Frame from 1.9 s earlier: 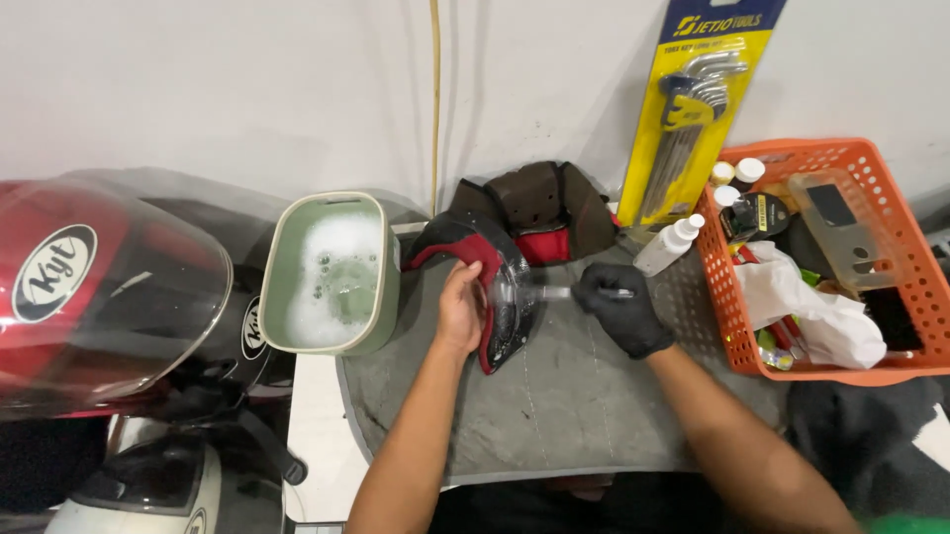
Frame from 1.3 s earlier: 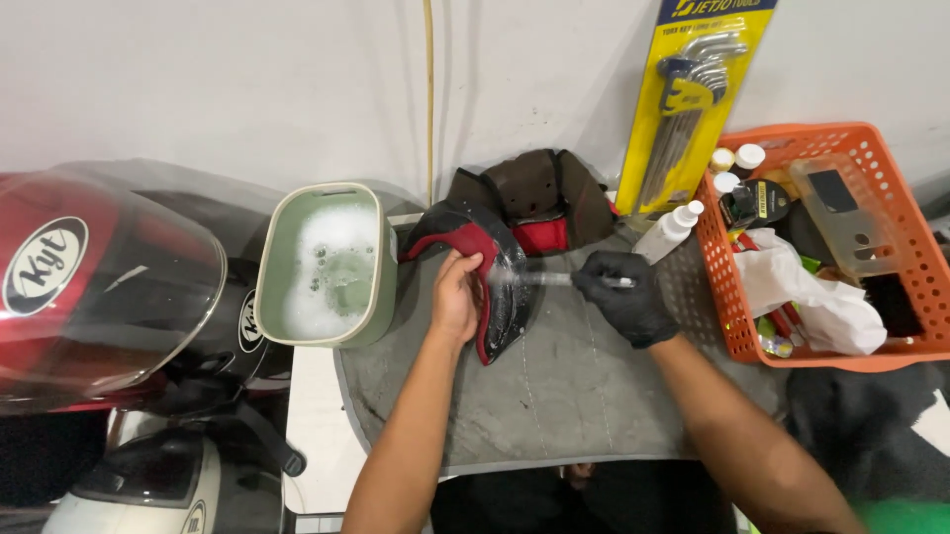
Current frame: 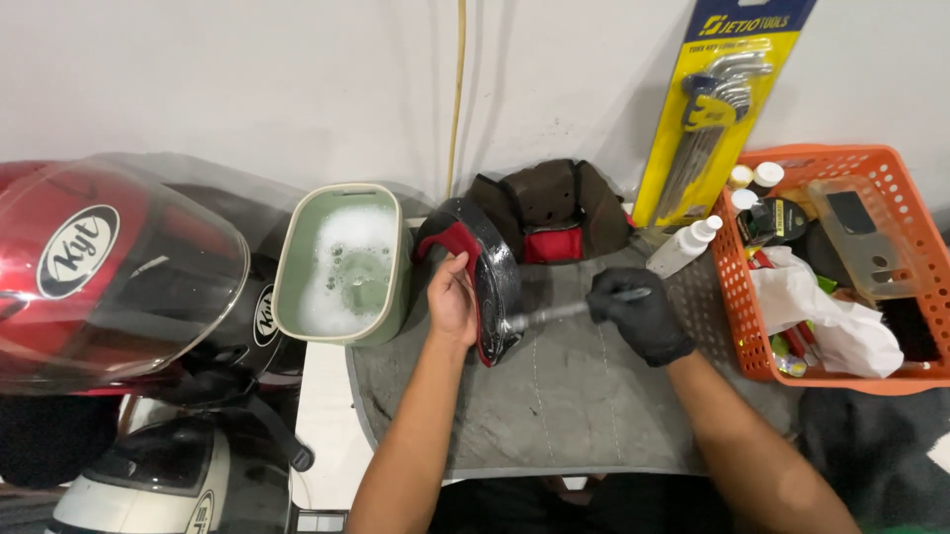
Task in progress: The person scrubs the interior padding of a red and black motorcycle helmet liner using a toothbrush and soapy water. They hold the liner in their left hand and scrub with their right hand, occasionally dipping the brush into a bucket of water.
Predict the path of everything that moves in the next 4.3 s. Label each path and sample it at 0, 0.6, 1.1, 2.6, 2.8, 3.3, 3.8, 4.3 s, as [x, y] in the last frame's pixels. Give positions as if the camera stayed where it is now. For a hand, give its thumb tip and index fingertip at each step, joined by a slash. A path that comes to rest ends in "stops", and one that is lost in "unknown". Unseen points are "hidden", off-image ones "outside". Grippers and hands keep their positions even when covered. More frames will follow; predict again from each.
red and black helmet cheek pad: [487, 274] [490, 276] [500, 286] [508, 288] [506, 288] [512, 289] stops
clear toothbrush: [573, 309] [582, 289] [595, 275] [603, 272] [602, 285] [602, 260] [597, 282] [602, 291]
left hand: [465, 255]/[466, 248] [467, 257]/[468, 250] [484, 269]/[490, 261] [497, 290]/[512, 284] [492, 292]/[505, 280] [501, 295]/[516, 281] [501, 305]/[518, 284] [508, 318]/[519, 295]
right hand: [583, 298]/[596, 308] [593, 276]/[601, 294] [613, 262]/[618, 285] [627, 258]/[633, 283] [616, 267]/[630, 287] [626, 255]/[629, 281] [609, 269]/[620, 281] [616, 268]/[624, 284]

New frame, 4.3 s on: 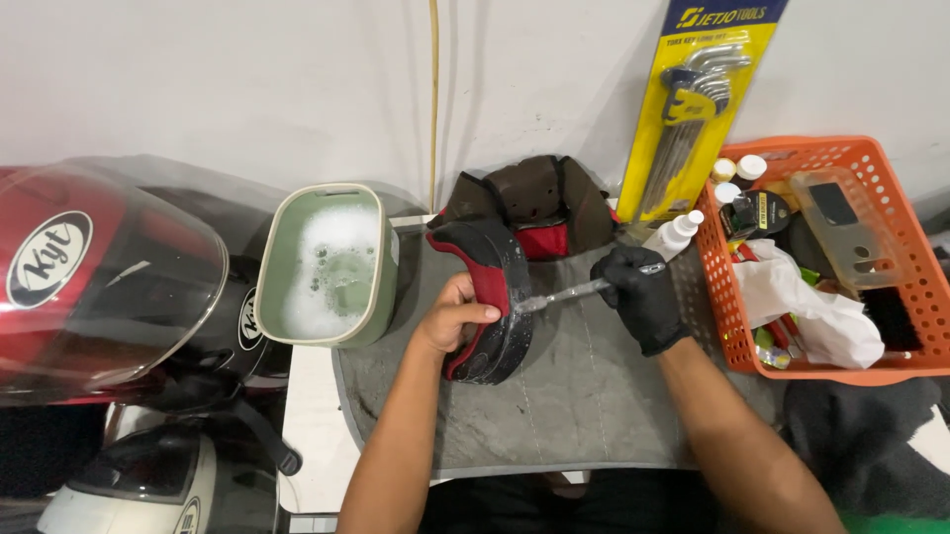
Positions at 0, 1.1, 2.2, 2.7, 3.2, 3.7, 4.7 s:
red and black helmet cheek pad: [497, 294] [502, 297] [462, 289] [464, 288] [489, 294] [509, 294] [504, 290]
clear toothbrush: [586, 288] [584, 280] [547, 296] [548, 342] stops
small white spray bottle: [672, 237] [672, 237] [672, 237] [672, 237] [662, 254] [602, 301] [590, 341]
left hand: [494, 316]/[505, 293] [502, 320]/[510, 297] [451, 309]/[463, 283] [455, 310]/[466, 283] [491, 315]/[494, 292] [520, 319]/[520, 302] [481, 286]/[491, 288]
right hand: [600, 264]/[609, 280] [603, 259]/[606, 279] [551, 295]/[554, 284] [641, 235]/[739, 213] [647, 243]/[656, 231] [607, 294]/[587, 291] [577, 305]/[577, 356]

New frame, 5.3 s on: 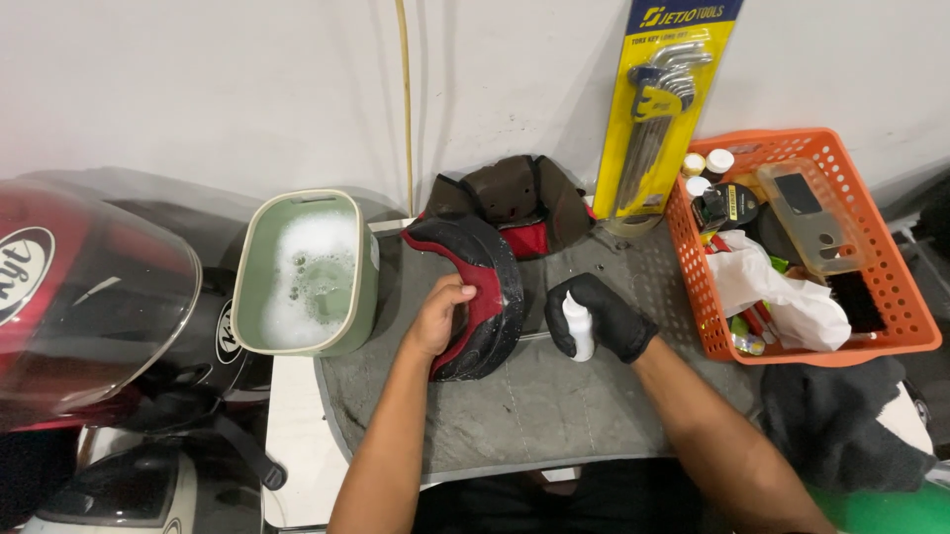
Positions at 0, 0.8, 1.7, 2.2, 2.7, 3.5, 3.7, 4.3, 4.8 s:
red and black helmet cheek pad: [490, 289] [493, 290] [465, 292] [453, 287] [457, 281] [469, 292] [460, 293] [479, 289] [470, 287]
clear toothbrush: [533, 337] [533, 337] [533, 337] [517, 349] [304, 297] [323, 267] [431, 251] [526, 284] [523, 268]
small white spray bottle: [579, 326] [585, 318] [634, 236] stops
left hand: [470, 291]/[480, 301] [499, 321]/[506, 300] [457, 295]/[458, 276] [443, 293]/[447, 270] [448, 285]/[453, 262] [459, 304]/[462, 273] [447, 310]/[462, 276] [476, 315]/[483, 281] [463, 315]/[471, 283]
right hand: [571, 288]/[563, 338] [588, 273]/[570, 320] [609, 252]/[637, 226] [537, 341]/[534, 332] [357, 292]/[372, 295] [356, 242]/[360, 239] [475, 234]/[471, 230] [557, 285]/[547, 267] [546, 282]/[540, 266]

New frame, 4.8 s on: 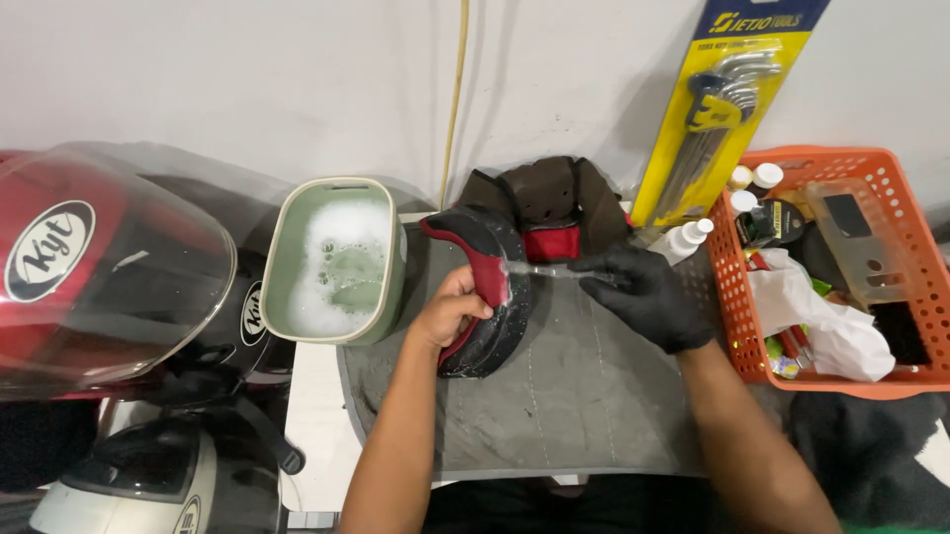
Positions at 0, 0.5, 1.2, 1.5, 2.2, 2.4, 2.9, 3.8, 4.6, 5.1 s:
red and black helmet cheek pad: [497, 285] [495, 287] [486, 284] [473, 271] [481, 272] [483, 272] [485, 271] [489, 274] [481, 268] [480, 273]
clear toothbrush: [564, 273] [569, 268] [558, 268] [554, 272] [534, 317] [532, 320] [541, 282] [524, 319] [523, 324] [542, 310]
left hand: [488, 313]/[499, 281] [482, 315]/[495, 281] [473, 307]/[486, 272] [471, 289]/[475, 257] [464, 280]/[476, 254] [457, 270]/[473, 247] [461, 268]/[481, 235] [465, 269]/[484, 233] [466, 277]/[473, 237] [460, 272]/[470, 241]
right hand: [582, 288]/[577, 271] [586, 280]/[582, 264] [577, 278]/[571, 266] [564, 283]/[561, 269] [554, 322]/[548, 305] [552, 327]/[543, 312] [561, 293]/[557, 279] [546, 329]/[537, 311] [541, 332]/[537, 315] [563, 319]/[559, 301]

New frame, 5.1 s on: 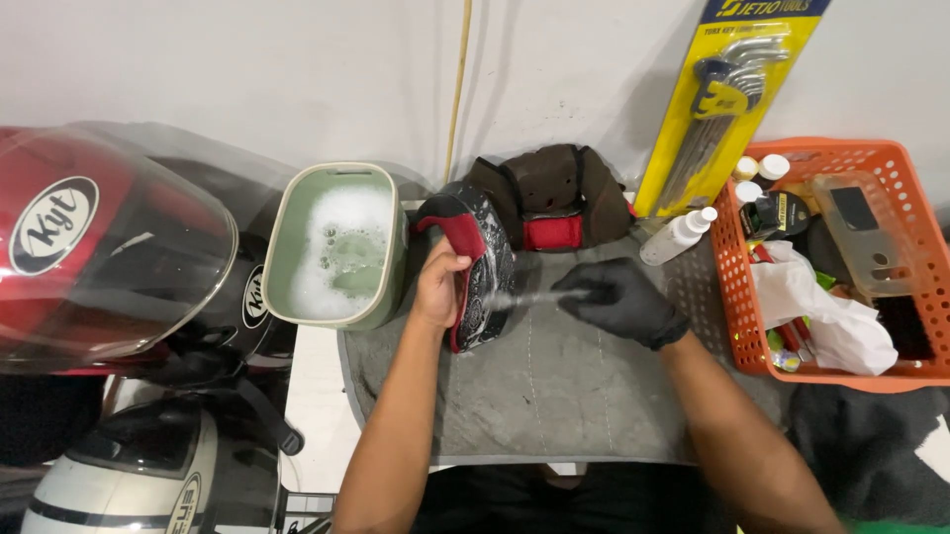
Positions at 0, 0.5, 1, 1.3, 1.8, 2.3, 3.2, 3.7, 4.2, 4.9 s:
clear toothbrush: [540, 297] [541, 304] [545, 274] [538, 281] [529, 323] [545, 269] [543, 295] [549, 306] [549, 300] [552, 281]
left hand: [459, 259]/[470, 228] [468, 261]/[472, 232] [462, 258]/[465, 231] [457, 255]/[460, 229] [471, 256]/[475, 222] [471, 258]/[474, 223] [475, 270]/[482, 245] [484, 274]/[491, 252] stops
right hand: [561, 307]/[557, 289] [562, 312]/[554, 293] [567, 284]/[565, 270] [561, 289]/[559, 276] [550, 322]/[546, 310] [560, 289]/[563, 269] [564, 302]/[558, 293] [574, 305]/[563, 300] [571, 301]/[560, 295] [575, 287]/[565, 278]

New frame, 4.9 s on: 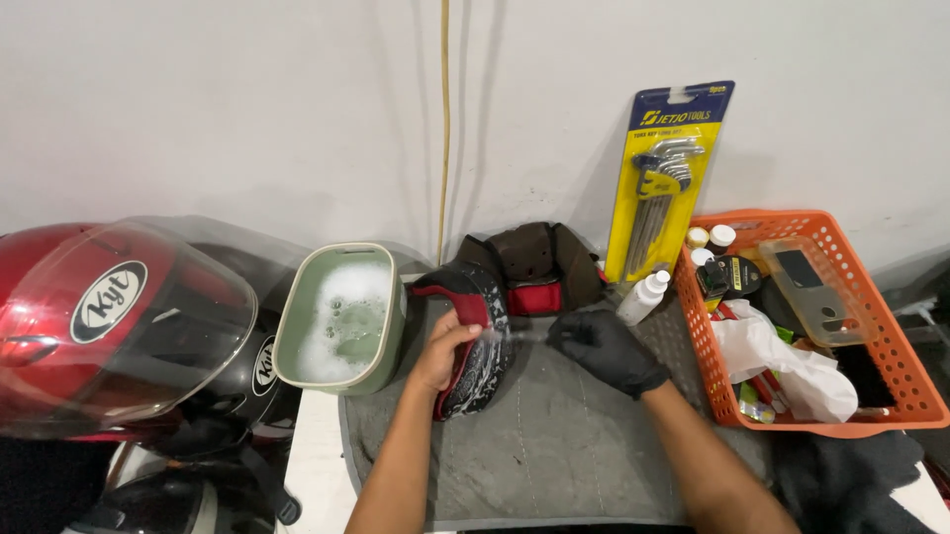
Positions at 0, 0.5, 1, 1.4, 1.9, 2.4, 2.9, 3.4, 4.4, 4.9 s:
clear toothbrush: [534, 335] [532, 337] [525, 337] [528, 336] [523, 334] [540, 323] [541, 324] [540, 322] [517, 327] [510, 329]
left hand: [479, 330]/[486, 314] [478, 330]/[486, 316] [482, 328]/[484, 315] [488, 326]/[484, 313] [480, 326]/[482, 312] [466, 318]/[473, 315] [458, 314]/[468, 318] [451, 301]/[477, 300] [482, 321]/[483, 310] [481, 342]/[482, 330]
right hand: [555, 339]/[546, 333] [552, 340]/[543, 338] [545, 345]/[540, 336] [541, 344]/[541, 339] [546, 341]/[543, 332] [554, 331]/[554, 343] [557, 331]/[555, 345] [555, 330]/[554, 345] [538, 340]/[549, 341] [532, 342]/[545, 341]

